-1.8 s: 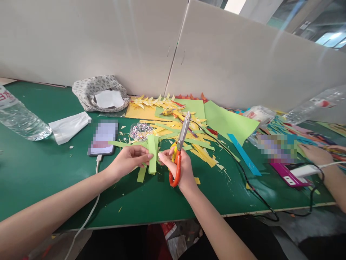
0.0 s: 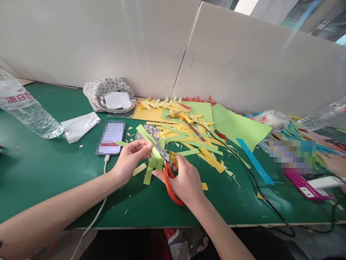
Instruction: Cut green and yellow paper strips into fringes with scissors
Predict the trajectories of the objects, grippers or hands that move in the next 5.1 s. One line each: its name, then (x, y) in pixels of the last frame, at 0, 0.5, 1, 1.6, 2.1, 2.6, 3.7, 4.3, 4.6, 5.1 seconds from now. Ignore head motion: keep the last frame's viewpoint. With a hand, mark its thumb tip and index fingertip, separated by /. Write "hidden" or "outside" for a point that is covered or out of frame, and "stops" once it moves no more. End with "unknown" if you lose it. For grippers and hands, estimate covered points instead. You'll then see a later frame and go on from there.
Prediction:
scissors with orange and yellow handles: (168, 164) (168, 163) (169, 164) (169, 164) (169, 163) (169, 163) (174, 161) (195, 152) (196, 153) (188, 156)
folded green paper strip: (149, 141) (149, 142) (152, 145) (154, 147) (156, 149) (157, 151) (160, 153) (159, 169) (158, 152) (156, 147)
left hand: (153, 145)/(151, 148) (152, 145)/(151, 148) (155, 149)/(153, 153) (157, 151)/(154, 154) (159, 154)/(156, 157) (162, 159)/(158, 160) (163, 161)/(159, 163) (162, 169)/(158, 169) (156, 151)/(153, 152) (161, 158)/(158, 159)
right hand: (158, 170)/(172, 168) (157, 170)/(175, 173) (158, 171)/(173, 169) (159, 170)/(176, 170) (160, 170)/(176, 170) (157, 172)/(175, 170) (163, 167)/(180, 169) (173, 160)/(182, 157) (174, 159)/(183, 156) (165, 162)/(175, 159)

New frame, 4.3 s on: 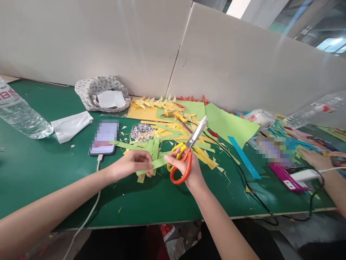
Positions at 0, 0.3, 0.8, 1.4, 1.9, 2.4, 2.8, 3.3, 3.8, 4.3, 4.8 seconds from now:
scissors with orange and yellow handles: (187, 149) (188, 150) (181, 153) (170, 157) (166, 160) (167, 160) (167, 161) (167, 161) (172, 157) stops
folded green paper strip: (152, 166) (152, 150) (149, 145) (137, 138) (136, 139) (136, 138) (136, 138) (137, 139) (138, 140) (148, 147) (149, 154)
left hand: (155, 166)/(152, 166) (149, 149)/(147, 150) (154, 155)/(152, 157) (149, 147)/(146, 150) (149, 148)/(147, 150) (150, 148)/(147, 151) (150, 149)/(146, 152) (150, 150)/(147, 151) (151, 151)/(148, 154) (156, 162)/(155, 163) (144, 140)/(143, 143)
right hand: (166, 157)/(175, 155) (167, 157)/(176, 154) (158, 159)/(169, 156) (162, 164)/(172, 157) (159, 168)/(169, 159) (159, 168)/(170, 162) (159, 169)/(172, 165) (159, 169)/(173, 166) (161, 163)/(176, 165) (157, 164)/(166, 161) (158, 166)/(166, 163)

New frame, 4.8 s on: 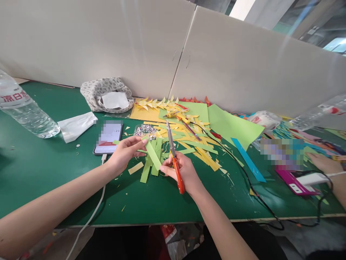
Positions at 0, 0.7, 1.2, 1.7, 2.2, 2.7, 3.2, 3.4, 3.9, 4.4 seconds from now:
scissors with orange and yellow handles: (174, 155) (184, 150) (204, 142) (215, 143) (203, 145) (210, 144) (215, 146) (214, 145) (191, 149) (185, 151)
folded green paper strip: (153, 155) (151, 170) stops
long green paper strip: (187, 151) (182, 145) (179, 141) (179, 139) (167, 152) (170, 142) (170, 149) (169, 145) (164, 152) (158, 154)
left hand: (147, 141)/(146, 143) (144, 146)/(149, 131) (153, 155)/(154, 152) (156, 160)/(157, 144) (158, 165)/(159, 149) (153, 148)/(152, 154) (151, 147)/(144, 148) (146, 141)/(142, 139) (158, 157)/(161, 154) (156, 154)/(157, 150)
right hand: (161, 167)/(169, 163) (185, 153)/(191, 153) (187, 144)/(196, 144) (196, 142)/(204, 144) (186, 148)/(193, 147) (192, 142)/(200, 144) (193, 144)/(203, 146) (194, 143)/(203, 147) (171, 153)/(182, 152) (167, 157)/(173, 153)

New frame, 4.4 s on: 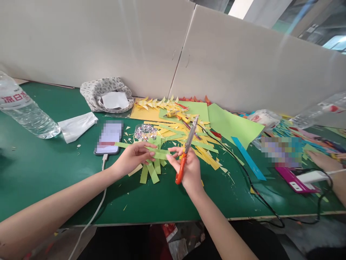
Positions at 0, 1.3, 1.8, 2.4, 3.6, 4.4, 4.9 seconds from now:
scissors with orange and yellow handles: (185, 150) (176, 155) (177, 152) (181, 150) (177, 153) (168, 159) (166, 160)
long green paper strip: (159, 154) (165, 167) (167, 167) (161, 152) (159, 159) stops
left hand: (157, 153)/(158, 149) (160, 163)/(156, 162) (158, 156)/(158, 160) (150, 144)/(150, 147) (152, 144)/(152, 147) (152, 147)/(149, 149) (153, 150)/(152, 150)
right hand: (168, 157)/(174, 153) (163, 168)/(172, 162) (163, 166)/(172, 161) (168, 159)/(177, 157) (163, 164)/(173, 162) (165, 166)/(174, 157) (164, 167)/(173, 159)

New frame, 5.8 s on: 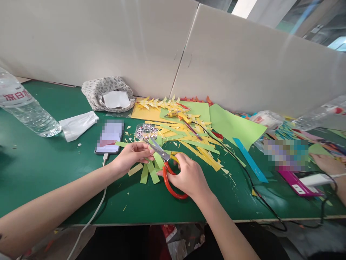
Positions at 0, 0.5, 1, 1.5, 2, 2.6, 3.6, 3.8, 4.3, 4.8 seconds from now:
scissors with orange and yellow handles: (167, 161) (167, 161) (175, 155) (169, 159) (168, 159) (179, 154) (181, 152) (181, 153) (180, 152) (175, 156)
long green paper strip: (158, 160) (158, 160) (160, 162) (156, 150) (155, 152) (159, 156) (160, 155) (160, 155) (164, 170) (168, 174)
left hand: (155, 151)/(152, 152) (155, 152)/(153, 153) (155, 150)/(151, 150) (150, 144)/(148, 144) (149, 144)/(146, 144) (154, 147)/(148, 147) (150, 145)/(151, 140) (150, 145)/(150, 139) (157, 157)/(156, 148) (159, 160)/(160, 153)
right hand: (164, 169)/(175, 166) (163, 168)/(175, 165) (167, 163)/(177, 165) (164, 167)/(177, 159) (164, 167)/(177, 161) (167, 165)/(175, 160) (169, 165)/(176, 160) (169, 165)/(176, 160) (167, 162)/(174, 160) (164, 166)/(173, 162)

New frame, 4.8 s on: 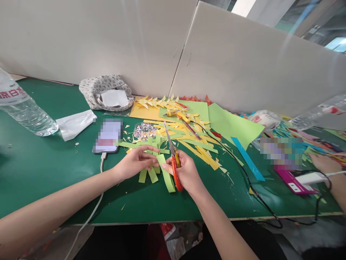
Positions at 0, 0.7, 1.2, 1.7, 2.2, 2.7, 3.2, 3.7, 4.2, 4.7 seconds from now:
long green paper strip: (166, 173) (164, 174) (164, 174) (164, 175) (163, 176) (156, 154) stops
left hand: (157, 159)/(158, 151) (160, 161)/(159, 151) (157, 160)/(153, 152) (159, 162)/(159, 156) (160, 160)/(159, 161) (150, 143)/(148, 145) (149, 142)/(147, 144) (148, 141)/(146, 144) (147, 140)/(148, 140) (150, 145)/(148, 143)

